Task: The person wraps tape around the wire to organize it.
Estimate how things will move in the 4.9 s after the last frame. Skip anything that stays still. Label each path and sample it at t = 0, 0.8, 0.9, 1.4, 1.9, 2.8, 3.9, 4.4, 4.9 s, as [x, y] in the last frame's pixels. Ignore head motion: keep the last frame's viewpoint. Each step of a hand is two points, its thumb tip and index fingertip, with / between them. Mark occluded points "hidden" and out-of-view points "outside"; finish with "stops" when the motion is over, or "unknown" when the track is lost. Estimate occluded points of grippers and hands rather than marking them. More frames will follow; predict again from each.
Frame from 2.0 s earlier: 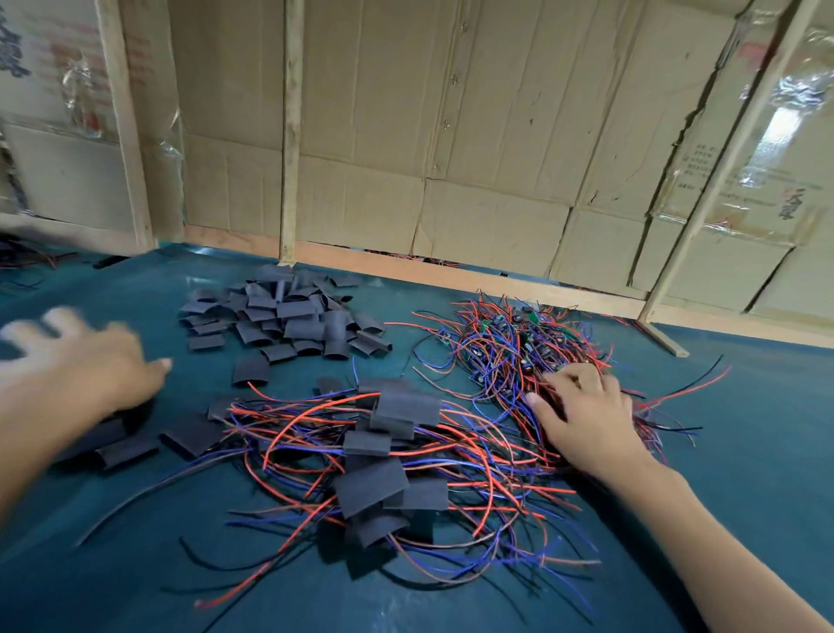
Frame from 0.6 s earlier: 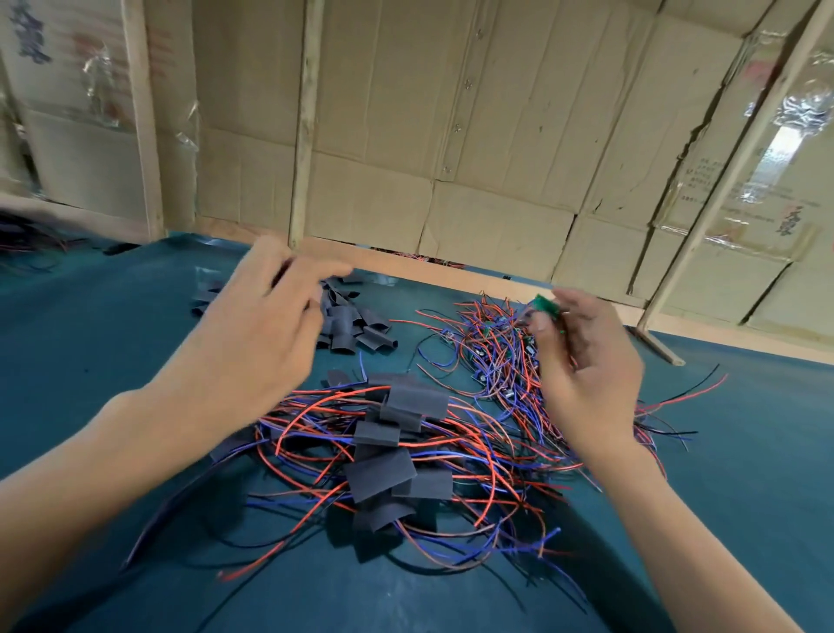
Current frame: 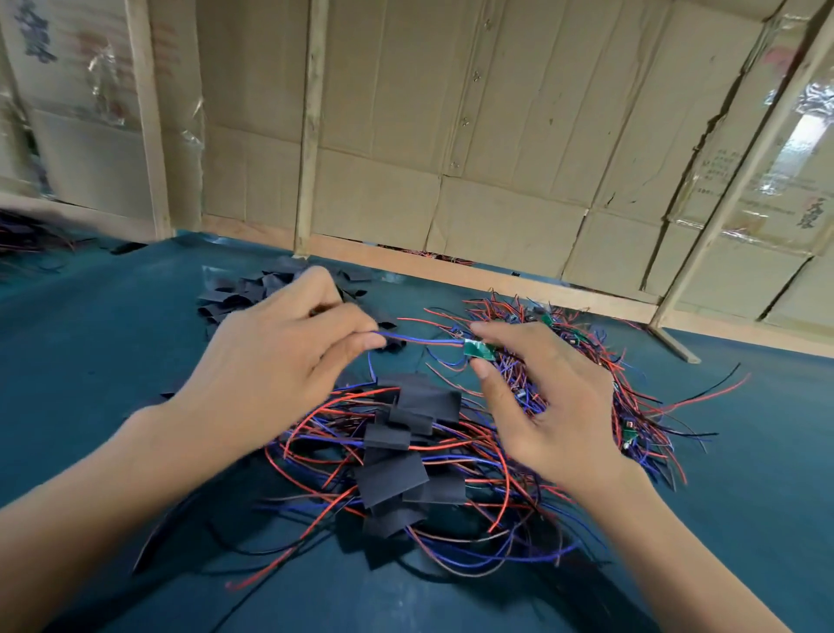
black heat-shrink sleeve: [317, 311] [370, 369] [373, 370] [375, 369] [377, 358] [382, 339] hidden [402, 382] [437, 411]
small circuit board with wires: [478, 350] [492, 352] [494, 359] [490, 387] [463, 389] [495, 385] [480, 405] [461, 392] [446, 411]
left hand: [374, 332]/[369, 330] [438, 399]/[393, 368] [445, 404]/[401, 367] [439, 396]/[391, 375] [404, 358]/[345, 367] [405, 329]/[369, 333] [375, 348]/[360, 351] [406, 342]/[389, 353] [420, 418]/[448, 365]
right hand: [485, 358]/[481, 325] [474, 348]/[463, 329] [468, 356]/[462, 335] [453, 371]/[446, 352] [435, 386]/[421, 313] [495, 394]/[486, 361] [487, 413]/[459, 382] [469, 395]/[472, 374] [447, 408]/[451, 395]

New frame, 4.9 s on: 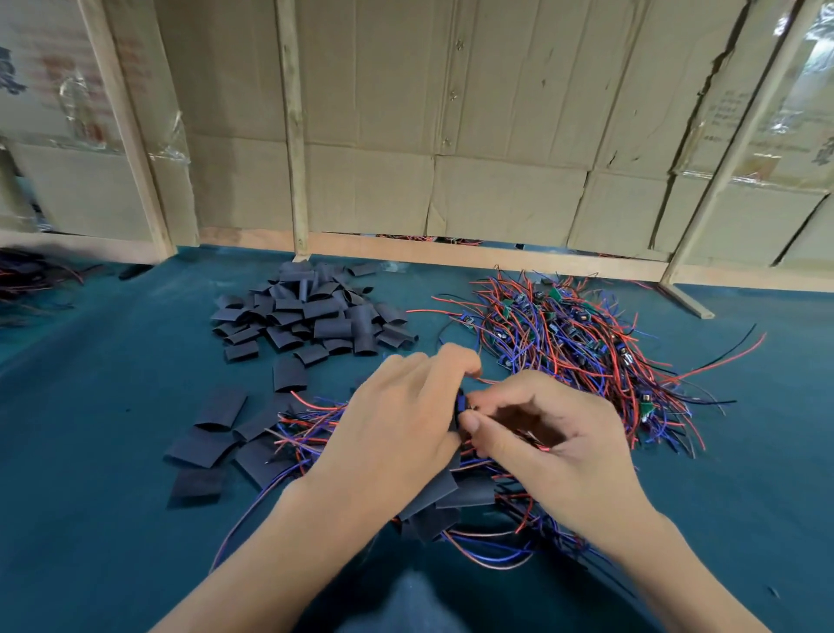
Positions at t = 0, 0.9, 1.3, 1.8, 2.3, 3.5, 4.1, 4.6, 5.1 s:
black heat-shrink sleeve: [457, 409] [436, 403] [441, 401] hidden hidden [441, 391] stops
small circuit board with wires: [465, 403] [458, 401] [448, 399] [480, 415] hidden [441, 391] stops
black heat-shrink sleeve: [289, 373] [289, 373] [289, 373] [289, 373] [289, 373] [247, 336] [414, 177] [420, 255] [430, 236]
small circuit board with wires: hidden hidden hidden hidden hidden [593, 331] [605, 210] [545, 220] [537, 201]
left hand: [443, 426]/[464, 375] [460, 420]/[452, 367] [436, 434]/[432, 385] [488, 480]/[494, 381] [507, 512]/[516, 406] [251, 355]/[248, 340] [396, 185]/[390, 198] [409, 277]/[413, 256] [504, 247]/[492, 304]
right hand: [469, 422]/[472, 410] [491, 404]/[479, 396] [507, 410]/[500, 398] [529, 425]/[530, 414] [600, 343]/[595, 325] [579, 337]/[595, 328] [611, 216]/[591, 205] [537, 220]/[532, 196] [518, 188]/[514, 181]

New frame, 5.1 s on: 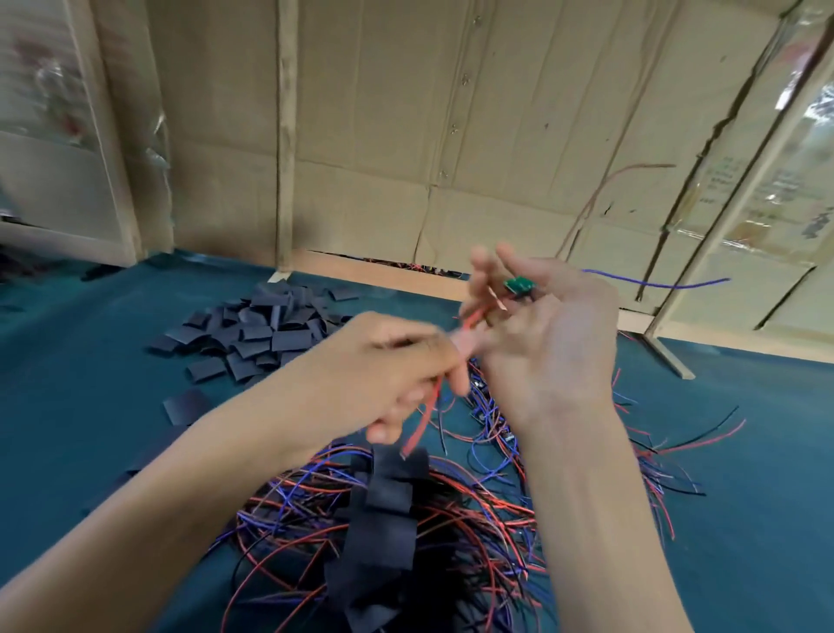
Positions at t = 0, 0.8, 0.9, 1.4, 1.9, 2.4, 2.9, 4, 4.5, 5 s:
black heat-shrink sleeve: [393, 330] [416, 309] [428, 298] [463, 308] [440, 323] [430, 320] [419, 313] [410, 322] [376, 342] [370, 354]
small circuit board with wires: [519, 286] [655, 230] [670, 216] [638, 208] [614, 218] [566, 239] [613, 222] [615, 232] [477, 312] [395, 356]
left hand: [477, 337]/[458, 399] [462, 327]/[469, 229] [460, 330]/[462, 224] [446, 305]/[443, 316] [427, 314]/[418, 320] [432, 316]/[413, 322] [445, 338]/[453, 291] [438, 349]/[444, 305] [398, 355]/[391, 356] [390, 374]/[387, 349]
right hand: [502, 262]/[498, 254] [582, 219]/[559, 241] [604, 210]/[580, 235] [593, 216]/[565, 245] [556, 230]/[534, 250] [486, 280]/[492, 276] [501, 273]/[517, 252] [470, 279]/[492, 265] [446, 289]/[424, 313] [389, 360]/[389, 358]

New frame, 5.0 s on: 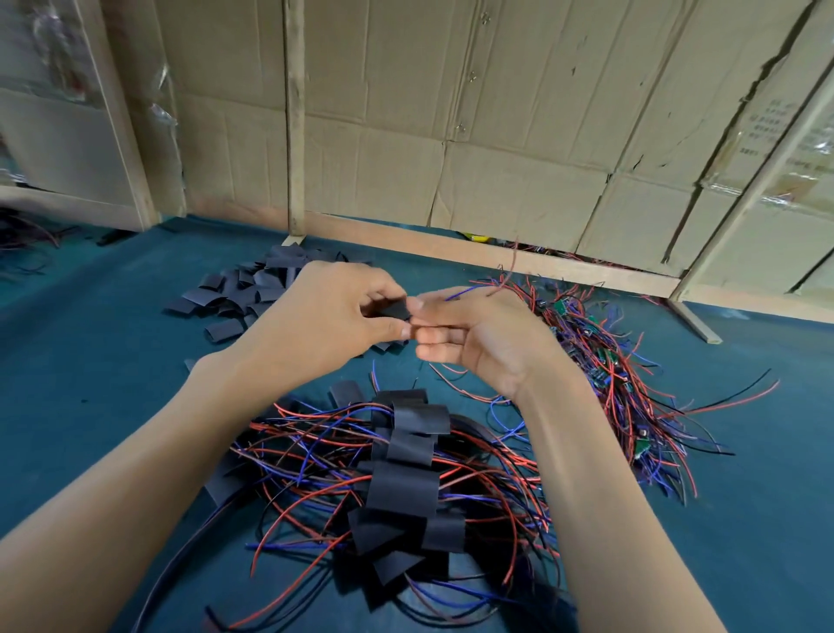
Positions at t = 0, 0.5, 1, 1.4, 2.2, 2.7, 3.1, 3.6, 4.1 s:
black heat-shrink sleeve: [388, 311] [387, 328] [433, 414] [400, 397] stops
small circuit board with wires: [414, 313] [407, 331] [435, 404] [400, 398] stops
black heat-shrink sleeve: hidden hidden hidden hidden [276, 291] [305, 295] [307, 311] [313, 312] [378, 311]
small circuit board with wires: hidden hidden hidden hidden [563, 347] [563, 347] [591, 348] [617, 310] [609, 233]
left hand: [410, 329]/[406, 305] [420, 351]/[432, 278] [448, 437]/[507, 313] [403, 303]/[417, 275] [288, 291]/[274, 304] [333, 273]/[325, 287] [345, 287]/[351, 290] [364, 292]/[365, 296] [439, 320]/[441, 299]
right hand: [409, 315]/[409, 312] [418, 341]/[402, 338] [514, 350]/[515, 350] [583, 320]/[576, 314] [565, 353]/[558, 341] [575, 357]/[555, 333] [584, 342]/[587, 342] [636, 324]/[618, 311] [621, 227]/[614, 216]

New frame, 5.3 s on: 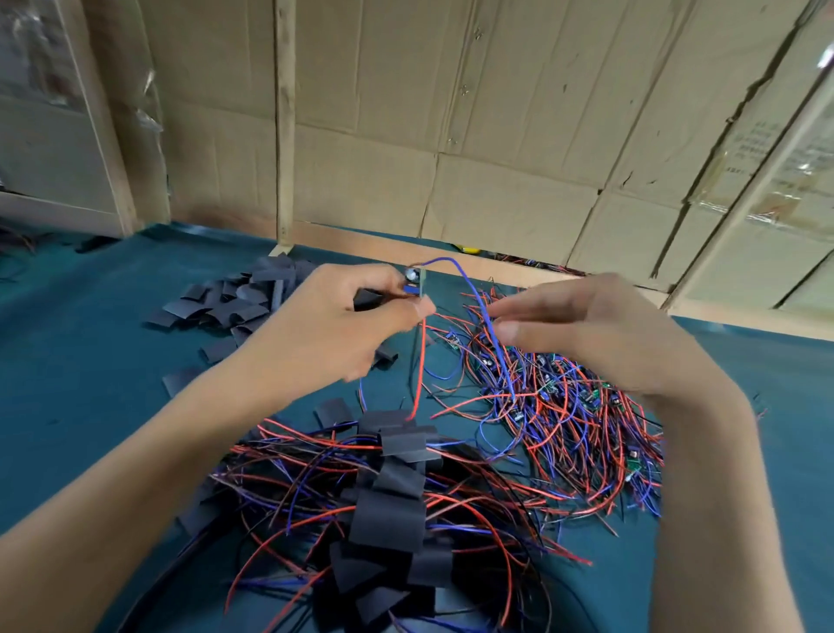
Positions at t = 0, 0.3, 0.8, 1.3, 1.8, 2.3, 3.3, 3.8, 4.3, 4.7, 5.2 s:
black heat-shrink sleeve: [369, 300] [392, 344] [418, 351] [441, 357] [474, 349] [449, 321] [405, 300] [397, 317] [434, 478] [441, 476] [441, 476]
small circuit board with wires: [414, 279] [442, 274] [466, 272] [635, 174] [644, 177] [508, 196] [422, 290] [421, 313] [437, 473] stops
black heat-shrink sleeve: hidden hidden hidden hidden hidden hidden hidden hidden hidden [295, 340] [291, 291]
small circuit board with wires: hidden hidden hidden hidden hidden hidden hidden hidden hidden [550, 358] [618, 292]
left hand: [427, 299]/[416, 321] [456, 312]/[461, 329] [451, 292]/[465, 296] [479, 379]/[482, 293] [500, 380]/[479, 232] [492, 342]/[466, 205] [432, 319]/[426, 193] [434, 335]/[426, 193] [433, 508]/[494, 392] [309, 358]/[299, 315] [318, 319]/[323, 272]
right hand: [498, 336]/[489, 314] [429, 313]/[419, 318] [463, 289]/[448, 284] [623, 185]/[609, 157] [631, 193]/[613, 165] [503, 223]/[476, 208] [441, 290]/[438, 269] [436, 310]/[419, 308] [569, 391]/[562, 365] [538, 367]/[550, 342] [604, 295]/[607, 273]

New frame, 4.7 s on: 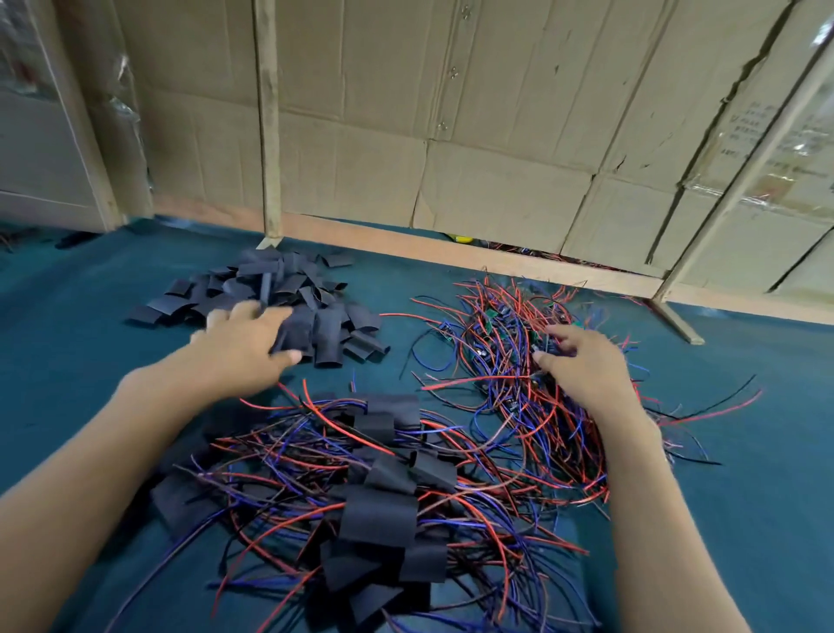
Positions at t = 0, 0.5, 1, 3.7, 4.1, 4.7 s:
black heat-shrink sleeve: [284, 334] [277, 284] [329, 249] [314, 306] [340, 285] [357, 280]
small circuit board with wires: [545, 347] [613, 278] [570, 222] [486, 301] [427, 310] [457, 285]
left hand: [299, 353]/[288, 309] [305, 312]/[310, 263] [398, 255]/[400, 268] [405, 315]/[404, 335] [417, 310]/[389, 316] [435, 330]/[395, 307]
right hand: [533, 356]/[545, 331] [599, 281]/[602, 258] [561, 245]/[547, 217] [480, 315]/[479, 313] [429, 314]/[430, 323] [459, 295]/[454, 297]

